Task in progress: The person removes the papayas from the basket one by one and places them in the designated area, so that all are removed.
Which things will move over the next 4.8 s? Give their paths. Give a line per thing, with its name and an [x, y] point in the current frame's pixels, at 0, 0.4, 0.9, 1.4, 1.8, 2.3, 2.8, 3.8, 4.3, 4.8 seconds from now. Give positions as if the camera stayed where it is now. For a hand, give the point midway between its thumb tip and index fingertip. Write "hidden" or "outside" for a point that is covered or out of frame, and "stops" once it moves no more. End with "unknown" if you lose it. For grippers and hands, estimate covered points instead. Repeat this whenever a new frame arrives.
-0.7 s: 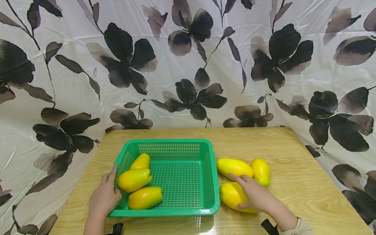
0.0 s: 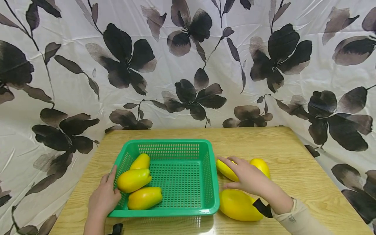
right hand: [214, 171] [198, 162] [178, 161] [159, 164] [146, 177] [142, 188] [141, 194] [136, 202] stops

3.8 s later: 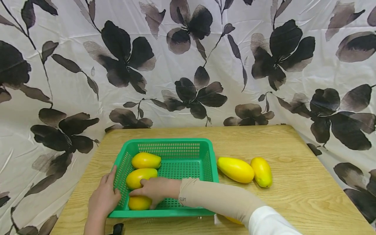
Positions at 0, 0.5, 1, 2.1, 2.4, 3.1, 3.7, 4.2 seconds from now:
orange-tinged yellow papaya: [145, 199] [145, 199] [147, 199] [158, 191] [161, 189] [176, 178] [196, 165] [219, 160]
right hand: [136, 202] [136, 202] [138, 201] [151, 193] [153, 192] [169, 180] [188, 167] [209, 160]

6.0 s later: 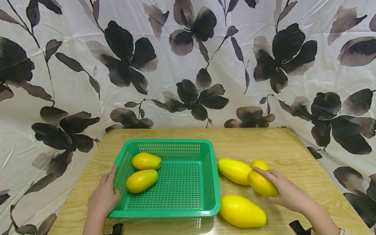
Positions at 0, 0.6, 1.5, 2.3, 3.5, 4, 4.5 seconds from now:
orange-tinged yellow papaya: [264, 183] [270, 200] [267, 201] [270, 204] stops
right hand: [253, 182] [258, 197] [254, 198] [234, 168] [169, 154] [145, 161] [134, 174]

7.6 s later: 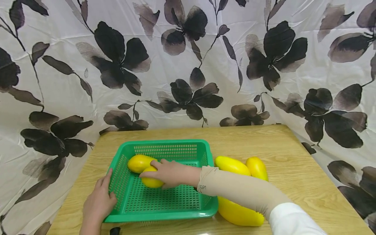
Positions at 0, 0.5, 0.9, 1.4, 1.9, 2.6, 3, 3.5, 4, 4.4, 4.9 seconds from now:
yellow-green papaya: [157, 177] [169, 173] [189, 165] [213, 158] [235, 164] [237, 179] [234, 186] [232, 187] stops
right hand: [147, 182] [160, 178] [180, 169] [200, 162] [222, 164] [223, 179] [224, 181] [223, 179] [220, 170] [216, 167] [207, 164]

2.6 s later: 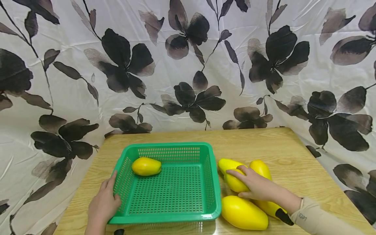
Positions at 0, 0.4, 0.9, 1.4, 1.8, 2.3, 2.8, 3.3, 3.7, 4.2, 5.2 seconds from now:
yellow-green papaya: [240, 181] [237, 189] [235, 190] stops
right hand: [227, 182] [227, 184] [226, 182] [223, 173] [219, 169] [210, 167] [195, 164] [177, 161] [157, 161] [138, 165] [133, 168]

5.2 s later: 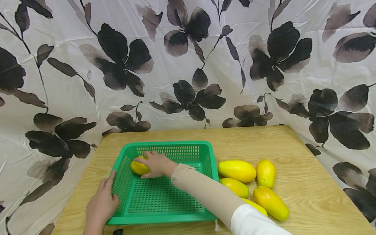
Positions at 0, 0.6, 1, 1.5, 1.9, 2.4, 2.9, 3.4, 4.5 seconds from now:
small yellow papaya: [145, 166] [144, 165] [143, 168] [143, 175] [144, 172] [148, 168] [161, 166] [175, 162] [231, 163]
right hand: [132, 167] [132, 170] [131, 172] [133, 178] [135, 176] [139, 172] [153, 170] [167, 166] [220, 164]

